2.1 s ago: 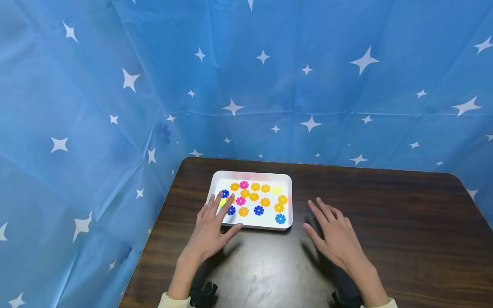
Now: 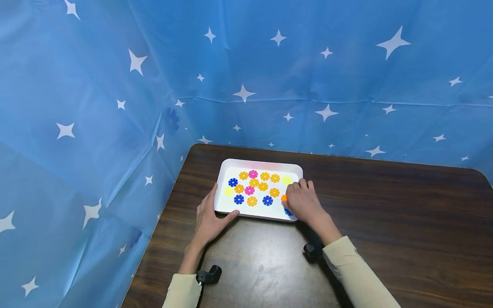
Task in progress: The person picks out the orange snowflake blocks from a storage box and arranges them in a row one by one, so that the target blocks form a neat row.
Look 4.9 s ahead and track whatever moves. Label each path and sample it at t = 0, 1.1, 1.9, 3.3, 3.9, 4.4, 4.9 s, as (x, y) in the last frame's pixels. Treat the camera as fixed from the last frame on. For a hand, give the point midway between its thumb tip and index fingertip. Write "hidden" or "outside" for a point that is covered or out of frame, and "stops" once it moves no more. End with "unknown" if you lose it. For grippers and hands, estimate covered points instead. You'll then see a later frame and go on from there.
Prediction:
orange snowflake block: (285, 199) (309, 181) (311, 187) hidden hidden hidden hidden
right hand: (278, 194) (300, 180) (304, 183) (284, 181) (283, 188) stops

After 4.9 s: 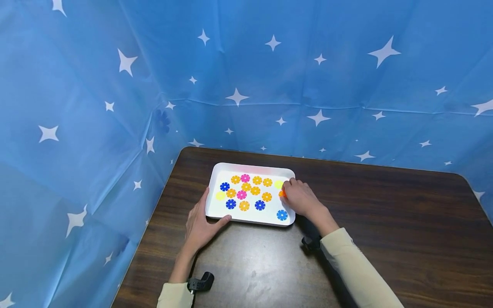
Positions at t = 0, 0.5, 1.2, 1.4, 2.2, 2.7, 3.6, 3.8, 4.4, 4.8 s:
orange snowflake block: (283, 194) (284, 193) (281, 196) (281, 195) (282, 199) (282, 198) (281, 196) (281, 195) (288, 188) (303, 188)
right hand: (276, 192) (276, 191) (276, 192) (275, 192) (275, 195) (275, 194) (275, 194) (277, 192) (283, 186) (298, 186)

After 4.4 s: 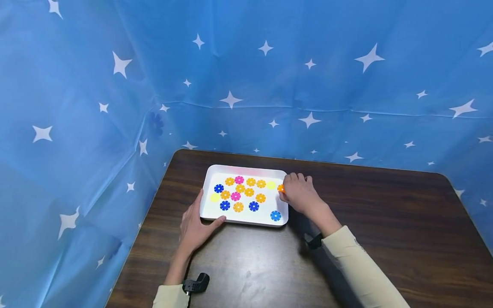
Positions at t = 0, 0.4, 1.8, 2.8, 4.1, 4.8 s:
orange snowflake block: (281, 188) (296, 188) (308, 190) hidden (308, 191) (308, 191)
right hand: (277, 187) (290, 187) (299, 188) (277, 183) (255, 196) (255, 193)

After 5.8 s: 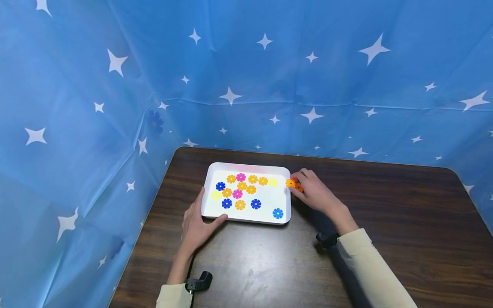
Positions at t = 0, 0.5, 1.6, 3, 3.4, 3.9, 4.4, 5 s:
orange snowflake block: (290, 183) (307, 184) (322, 189) hidden hidden (322, 189) stops
right hand: (281, 183) (297, 183) (312, 186) (297, 177) (282, 176) (268, 178) (260, 179) (255, 180)

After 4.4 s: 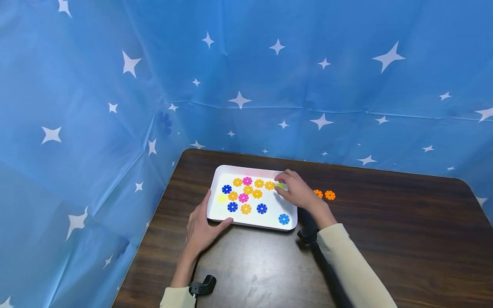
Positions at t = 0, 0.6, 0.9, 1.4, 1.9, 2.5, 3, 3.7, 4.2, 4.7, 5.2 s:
orange snowflake block: (270, 186) (270, 185) (270, 185) (269, 187) (271, 187) (284, 185) (297, 184) (319, 187) (334, 190) (342, 192) (342, 195)
right hand: (267, 183) (262, 184) (262, 185) (263, 186) (263, 185) (275, 183) (288, 183) (309, 186) (323, 188) (330, 190) (331, 192)

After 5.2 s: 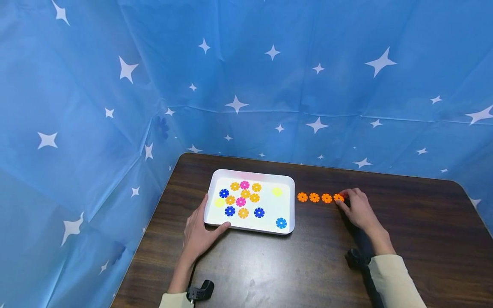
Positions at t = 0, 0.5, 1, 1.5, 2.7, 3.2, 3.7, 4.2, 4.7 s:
right hand: (327, 194) (326, 195) (326, 195) (316, 188) (279, 192) (264, 197) (251, 204) (244, 209) (238, 210)

